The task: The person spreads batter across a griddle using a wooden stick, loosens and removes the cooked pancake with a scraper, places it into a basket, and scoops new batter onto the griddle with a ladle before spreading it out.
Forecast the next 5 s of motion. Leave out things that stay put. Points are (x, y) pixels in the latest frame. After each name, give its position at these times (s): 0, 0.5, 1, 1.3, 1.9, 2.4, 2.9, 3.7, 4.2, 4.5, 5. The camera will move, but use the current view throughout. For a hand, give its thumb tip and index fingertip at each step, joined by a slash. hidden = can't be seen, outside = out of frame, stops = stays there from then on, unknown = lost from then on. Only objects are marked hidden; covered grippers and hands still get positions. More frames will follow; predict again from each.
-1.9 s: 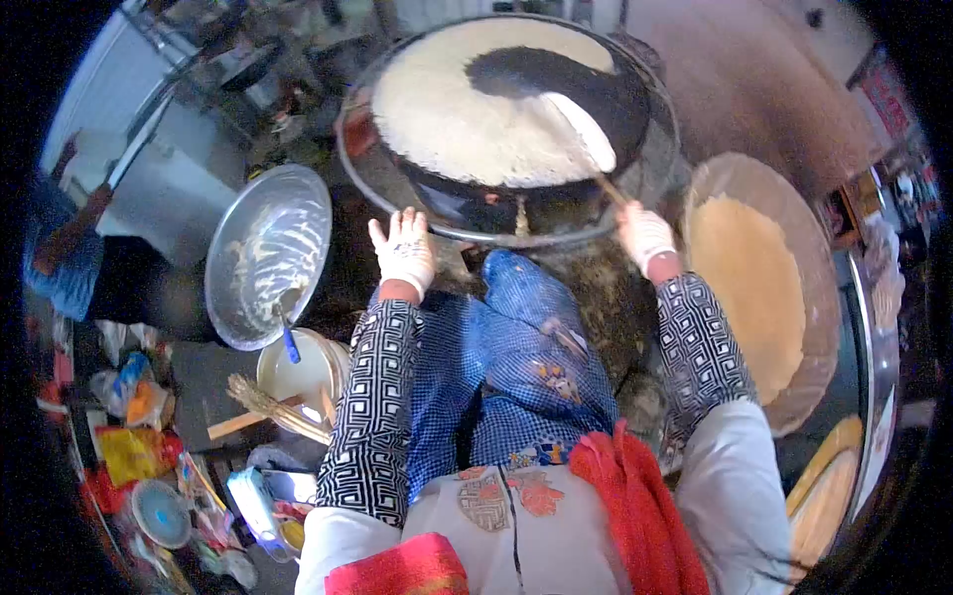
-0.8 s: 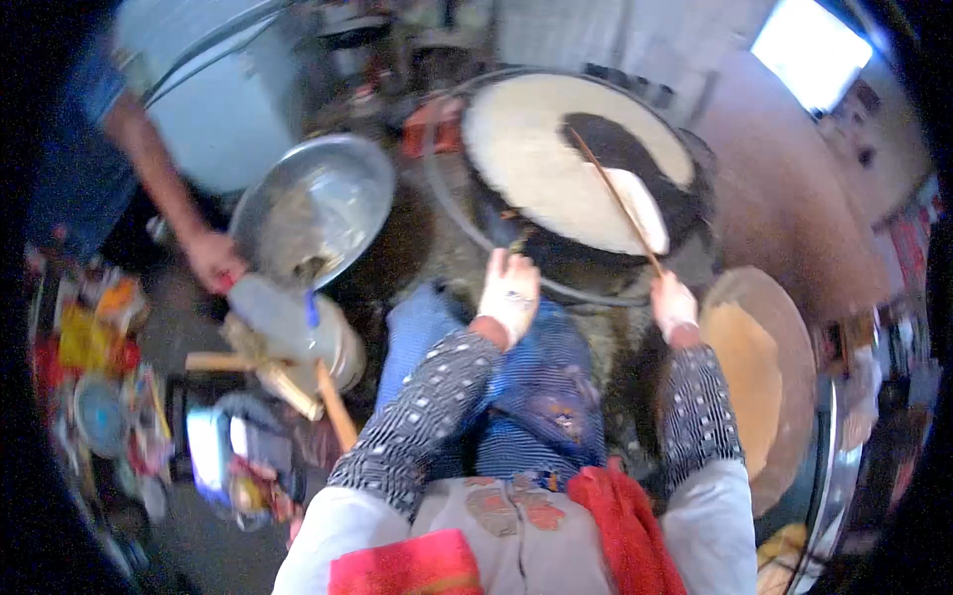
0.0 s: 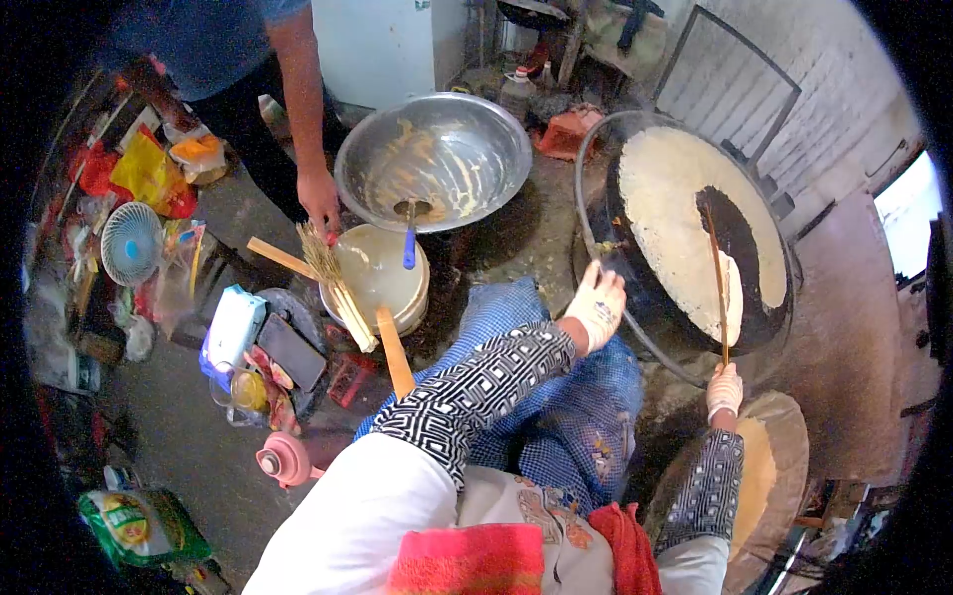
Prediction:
long wooden spreading stick: (719, 283) (732, 280) (733, 311) (737, 306) (738, 302) (726, 309) (718, 297) (686, 370) (726, 311) (740, 324) (736, 312)
round rotating griddle with metal ring: (694, 241) (705, 248) (695, 249) (691, 249) (700, 257) (701, 264) (698, 259) (710, 268) (733, 261) (750, 269) (752, 265)
left hand: (613, 309)/(618, 294) (608, 304)/(615, 287) (599, 282)/(604, 267) (632, 343)/(639, 324) (616, 322)/(625, 303) (604, 297)/(610, 277) (635, 349)/(645, 329) (629, 358)/(645, 332) (633, 337)/(645, 318) (633, 340)/(647, 314) (642, 362)/(662, 331)
right hand: (725, 364)/(726, 374) (725, 360)/(727, 369) (713, 373)/(713, 383) (727, 372)/(731, 380) (724, 370)/(726, 378) (721, 376)/(724, 384) (713, 372)/(718, 381) (678, 467)/(687, 469) (719, 389)/(721, 395) (733, 396)/(731, 402) (739, 393)/(739, 401)

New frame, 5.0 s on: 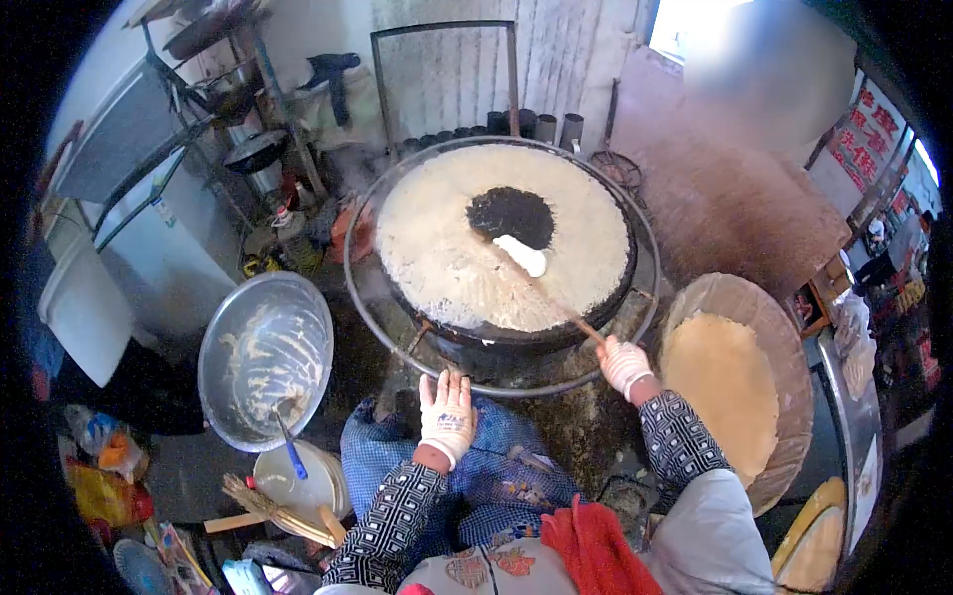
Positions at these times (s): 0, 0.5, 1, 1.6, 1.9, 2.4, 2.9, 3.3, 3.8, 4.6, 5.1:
long wooden spreading stick: (539, 287) (546, 282) (563, 281) (591, 300) (593, 301) (605, 317) (604, 314) (601, 319) (638, 325) (638, 334) (632, 317)
round rotating griddle with metal ring: (503, 250) (507, 256) (516, 261) (530, 279) (534, 280) (541, 291) (540, 288) (549, 282) (556, 284) (565, 286) (554, 292)
left hand: (473, 410)/(465, 376) (448, 397)/(441, 373) (429, 392)/(419, 365) (487, 426)/(486, 406) (469, 418)/(461, 397) (506, 442)/(502, 428) (477, 430)/(472, 408) (452, 413)/(445, 389) (548, 465)/(543, 440) (541, 450)/(543, 425) (453, 399)/(448, 394)
right hand: (601, 344)/(611, 346) (609, 347)/(617, 345) (612, 350)/(621, 350) (630, 364)/(638, 364) (632, 366)/(640, 365) (639, 384)/(647, 382) (637, 377)/(646, 378) (648, 393)/(656, 392) (665, 390)/(670, 390) (672, 389)/(676, 390) (673, 385)/(681, 388)

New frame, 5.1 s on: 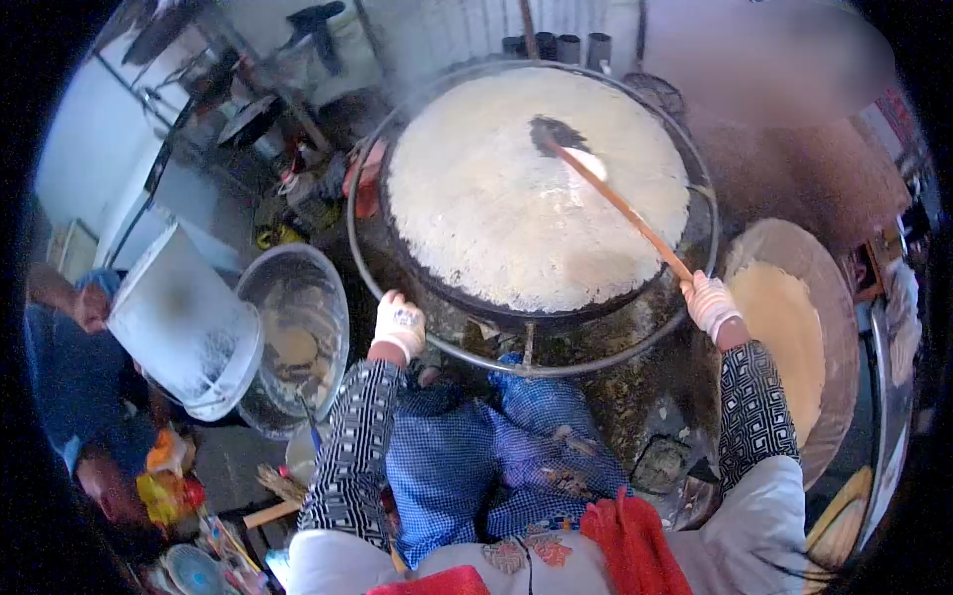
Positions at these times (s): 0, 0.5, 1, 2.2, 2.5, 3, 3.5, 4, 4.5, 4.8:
long wooden spreading stick: (622, 205) (627, 248) (590, 229) (569, 243) (570, 260) (629, 263) (557, 269) (637, 216) (547, 273) (628, 209)
metal ladle with blue handle: (308, 418) (308, 418) (308, 418) (302, 453) (345, 451) (525, 239) (553, 251) (352, 327) (308, 401) (313, 406)
left hand: (421, 330)/(416, 326) (397, 313)/(397, 313) (555, 406)/(544, 369) (331, 483)/(314, 466) (348, 511)/(355, 492) (522, 292)/(509, 260) (581, 277)/(569, 266) (349, 379)/(358, 359) (327, 414)/(316, 407) (363, 341)/(349, 302)
right hand: (688, 283)/(699, 287) (641, 350)/(648, 320) (613, 307)/(614, 287) (601, 339)/(599, 315) (613, 349)/(607, 326) (630, 366)/(629, 343) (595, 386)/(597, 356) (666, 302)/(661, 284) (644, 353)/(637, 321) (648, 301)/(647, 280)

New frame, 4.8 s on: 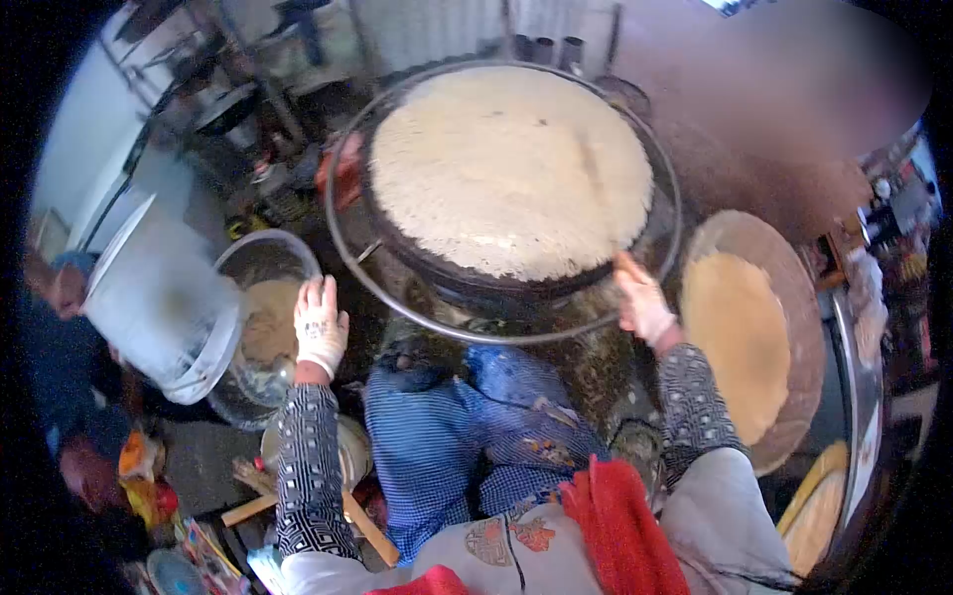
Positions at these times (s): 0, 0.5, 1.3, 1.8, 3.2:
long wooden spreading stick: (602, 193) (468, 254) (506, 221) (610, 148) (506, 285)
metal ladle with blue handle: (289, 389) (308, 401) hidden hidden hidden
round rotating griddle with metal ring: (508, 187) (521, 176) (513, 178) (505, 173) (495, 160)
left hand: (340, 318)/(326, 279) (428, 314)/(415, 310) (528, 341)/(512, 322) (522, 334)/(508, 318) (533, 348)/(528, 340)
right hand: (619, 277)/(617, 259) (516, 341)/(508, 317) (569, 306)/(566, 277) (640, 218)/(639, 193) (595, 359)/(579, 334)

